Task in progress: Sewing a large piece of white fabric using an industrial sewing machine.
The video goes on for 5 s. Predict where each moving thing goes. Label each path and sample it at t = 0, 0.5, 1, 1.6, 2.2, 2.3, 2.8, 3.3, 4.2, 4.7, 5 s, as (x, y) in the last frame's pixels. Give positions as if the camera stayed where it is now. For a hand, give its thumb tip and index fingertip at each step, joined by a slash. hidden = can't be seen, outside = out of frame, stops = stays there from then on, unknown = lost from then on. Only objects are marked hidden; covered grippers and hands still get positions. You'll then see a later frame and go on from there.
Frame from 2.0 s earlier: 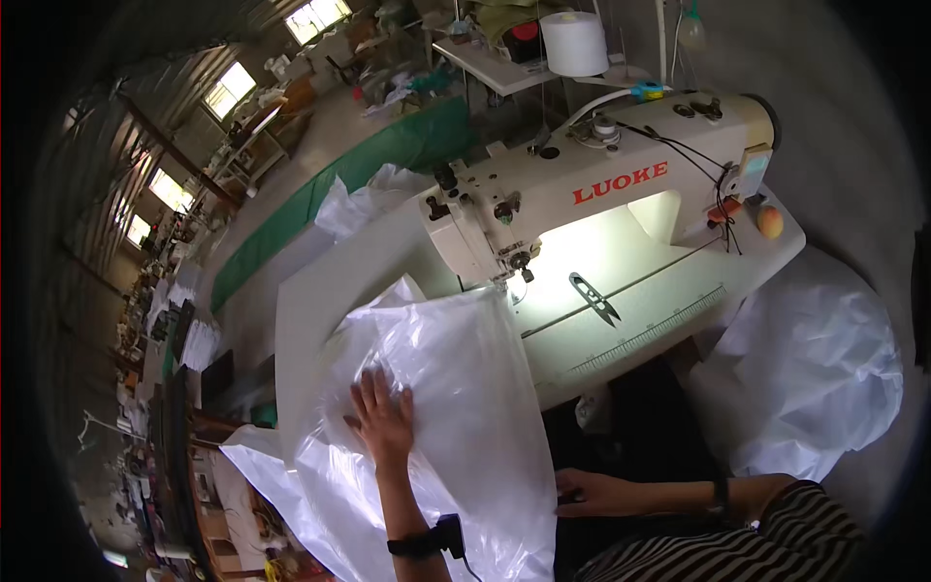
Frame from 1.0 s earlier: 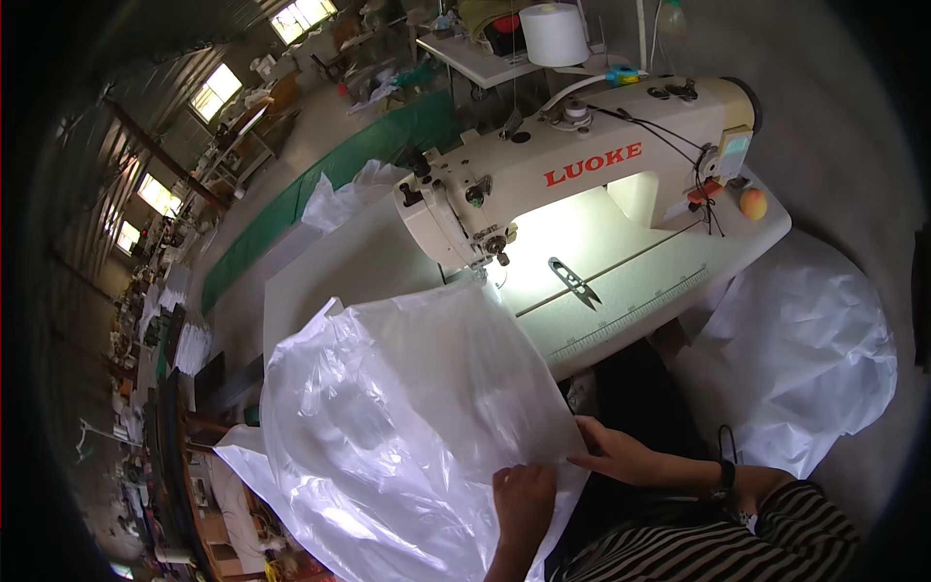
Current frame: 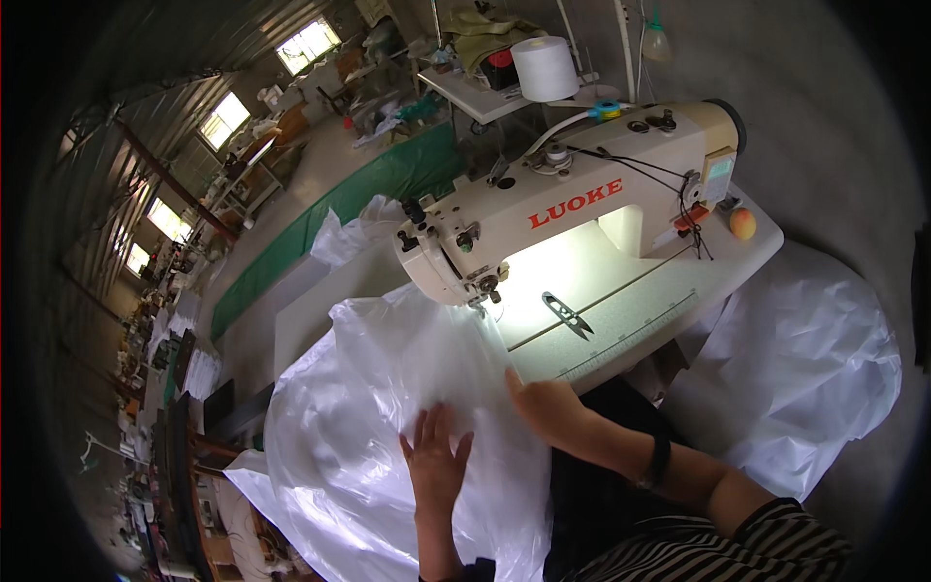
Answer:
large white fabric bag with plastic liner: (400, 436) (392, 437) (404, 439) (401, 460) (414, 457) (419, 453) (415, 436) (394, 430) (392, 432) (389, 435) (400, 439)
left hand: (468, 438)/(446, 408) (438, 375)/(417, 351) (412, 405)/(407, 385) (495, 516)/(474, 503) (610, 557)/(603, 533) (611, 554)/(607, 535) (474, 518)/(433, 514) (410, 479)/(404, 481) (572, 529)/(565, 510) (503, 513)/(488, 505) (570, 551)/(552, 540)
right hand: (532, 403)/(515, 367) (546, 445)/(538, 416) (557, 512)/(548, 509) (556, 518)/(549, 512) (564, 480)/(559, 461) (569, 481)/(567, 456) (590, 483)/(569, 450) (535, 415)/(518, 382) (533, 502)/(531, 494) (501, 545)/(493, 538) (549, 497)/(538, 488)

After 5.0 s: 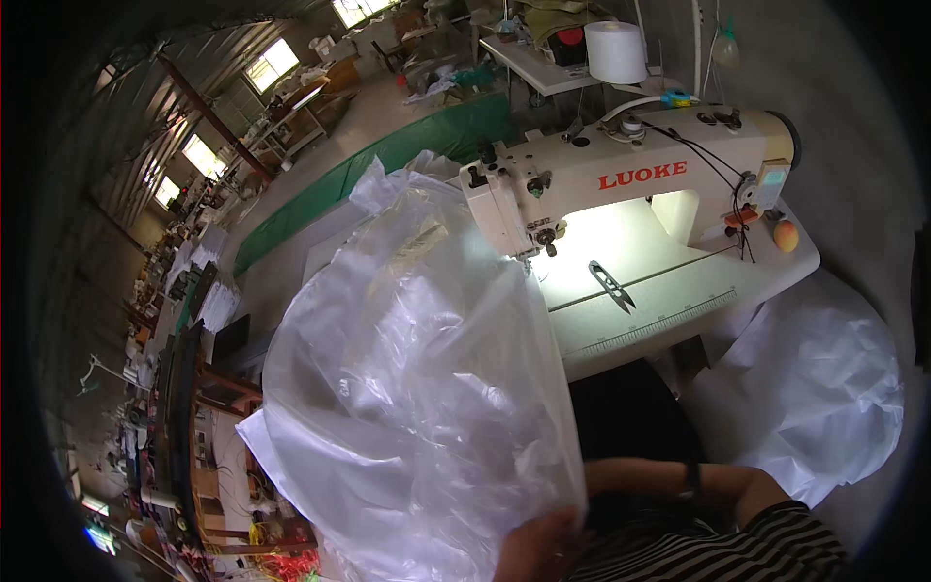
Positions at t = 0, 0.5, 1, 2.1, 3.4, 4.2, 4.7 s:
large white fabric bag with plastic liner: (422, 386) (426, 392) (433, 398) (437, 396) (412, 360) (379, 355) (383, 359)
left hand: (573, 526)/(558, 512) (607, 542)/(607, 519) (557, 525)/(566, 518) (602, 504)/(595, 498) (422, 428)/(418, 432) (429, 365)/(421, 372) (417, 372)/(410, 380)
right hand: (559, 470)/(549, 459) (592, 497)/(591, 487) (602, 514)/(608, 509) (607, 518)/(616, 511) (551, 394)/(542, 386) (531, 346)/(519, 327) (499, 338)/(488, 315)

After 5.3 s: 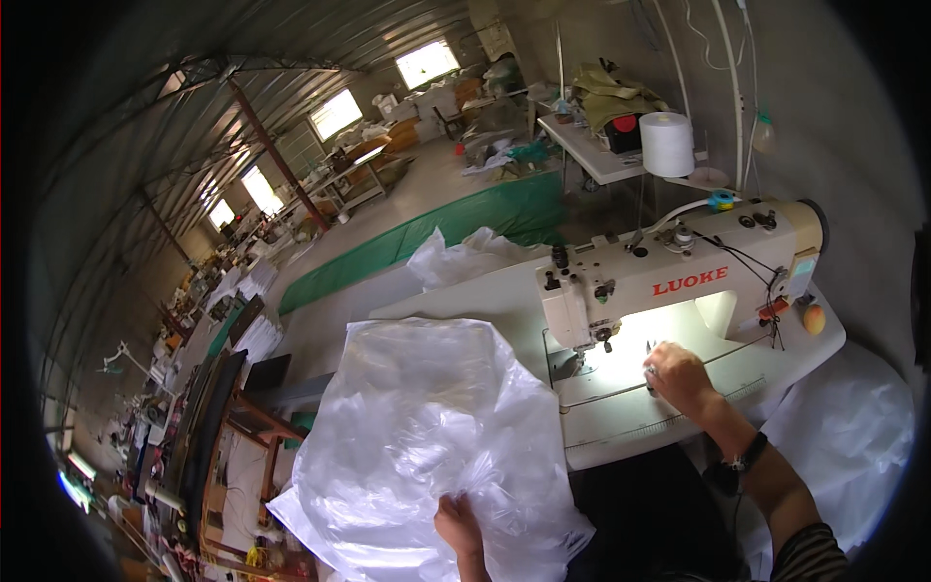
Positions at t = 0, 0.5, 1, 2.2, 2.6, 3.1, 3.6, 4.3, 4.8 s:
large white fabric bag with plastic liner: (429, 451) (437, 453) (423, 470) (416, 470) (407, 406) outside outside outside outside
metal thread snips: (650, 367) (633, 355) hidden (658, 355) stops
left hand: (458, 496)/(455, 510) (467, 503)/(463, 513) (466, 517)/(457, 517) outside/(414, 575) outside outside outside unknown
right hand: (643, 380)/(645, 374) (644, 360)/(649, 358) (581, 391)/(589, 390) (458, 435)/(453, 409) (469, 389)/(465, 366) (339, 527)/(334, 525) outside outside (335, 467)/(333, 478)

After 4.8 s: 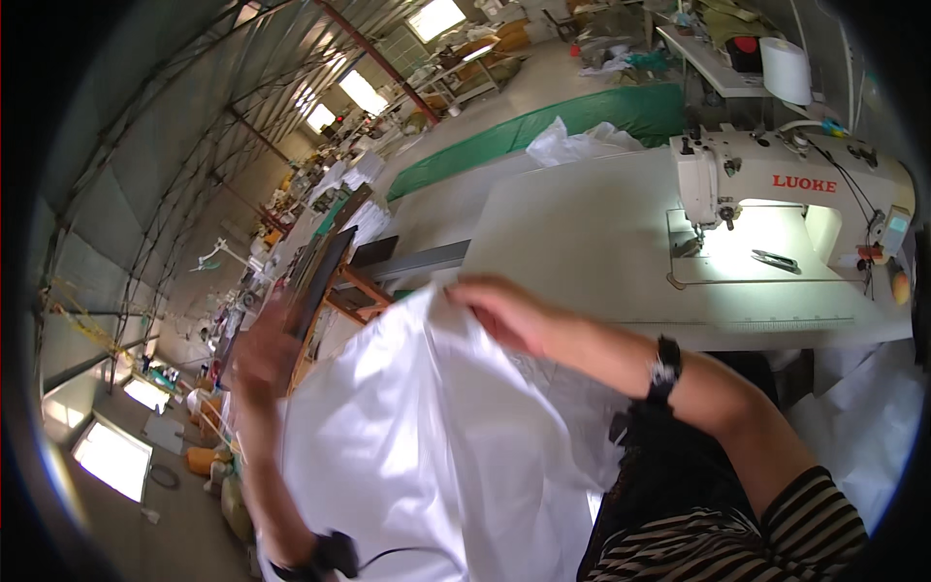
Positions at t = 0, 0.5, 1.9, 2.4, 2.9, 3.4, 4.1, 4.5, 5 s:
large white fabric bag with plastic liner: (429, 444) (497, 420) (525, 320) (582, 334) (600, 322) (618, 274) (604, 306) (595, 325) (579, 359)
white woven fabric sheet: (858, 429) (858, 429) (858, 429) (858, 429) (858, 429) hidden hidden hidden (695, 203)
left hand: (282, 342)/(268, 321) (500, 327)/(485, 305) (569, 253)/(547, 239) (549, 267)/(535, 242) (606, 249)/(605, 231) (596, 244)/(588, 234) (575, 246)/(571, 239) (580, 267)/(580, 261) (475, 318)/(481, 311)
right hand: (453, 298)/(448, 311) (636, 306)/(621, 283) (660, 407)/(664, 376) (679, 458)/(670, 469) (686, 465)/(682, 456) (853, 478)/(876, 468) unknown

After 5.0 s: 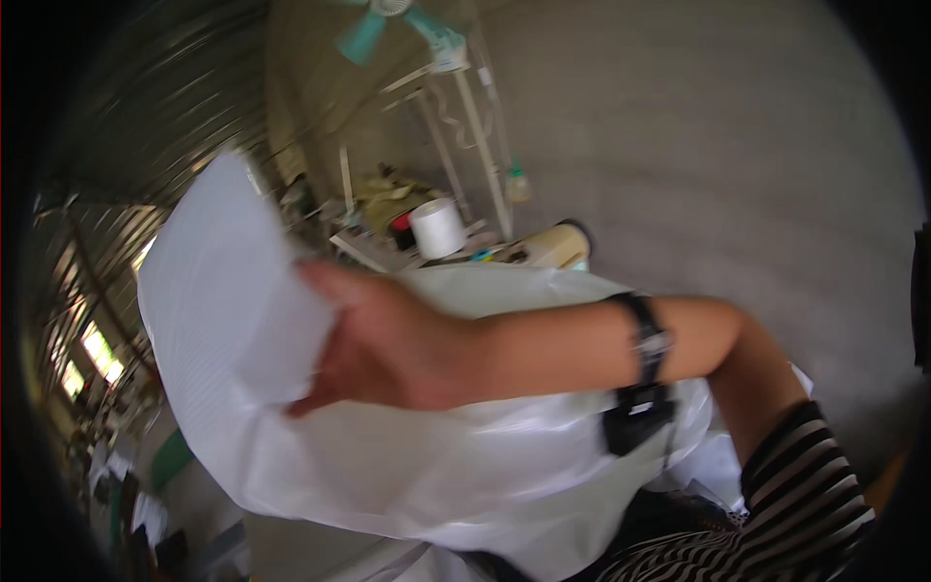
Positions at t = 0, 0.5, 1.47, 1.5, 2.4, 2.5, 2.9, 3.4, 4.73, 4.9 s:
large white fabric bag with plastic liner: (400, 563) outside outside outside outside (305, 577) (366, 529) (394, 536) (418, 544) (422, 544)
white woven fabric sheet: (378, 422) (286, 462) (311, 528) (317, 528) (321, 485) stops
right hand: (290, 254)/(240, 295) (335, 534)/(304, 539) (448, 554)/(415, 535) (463, 551)/(430, 531) outside outside (482, 543)/(484, 547) (506, 563)/(520, 560) (526, 545)/(521, 556) (513, 532)/(510, 539)

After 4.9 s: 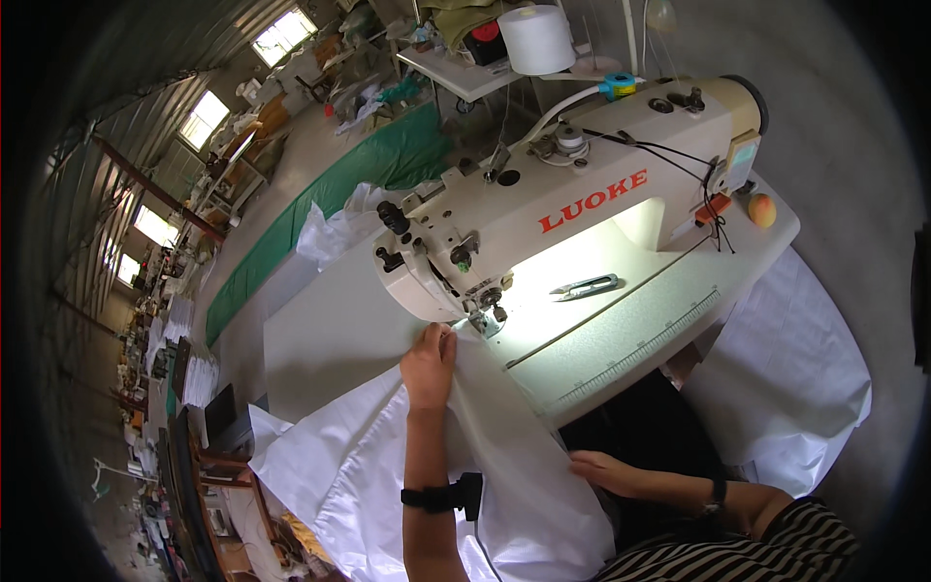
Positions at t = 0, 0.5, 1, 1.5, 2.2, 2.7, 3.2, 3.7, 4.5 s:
large white fabric bag with plastic liner: (458, 473) (494, 469) (491, 474) (490, 478) (473, 485) (463, 481) (454, 469) (457, 472) (441, 466)
white woven fabric sheet: (303, 448) (326, 446) (321, 448) (320, 454) (313, 450) (313, 451) (313, 449) (313, 451) (292, 416)
left hand: (450, 335)/(445, 335) (499, 345)/(495, 340) (499, 353)/(506, 338) (495, 355)/(500, 342) (510, 376)/(491, 342) (514, 367)/(496, 340) (509, 364)/(496, 334) (515, 376)/(505, 345) (379, 449)/(354, 427)
right hand: (563, 474)/(557, 473) (578, 437)/(575, 444) (583, 445)/(556, 415) (554, 429)/(556, 412) (548, 421)/(535, 393) (540, 403)/(529, 377) (512, 299)/(515, 301) (519, 331)/(527, 332) (585, 517)/(584, 509)

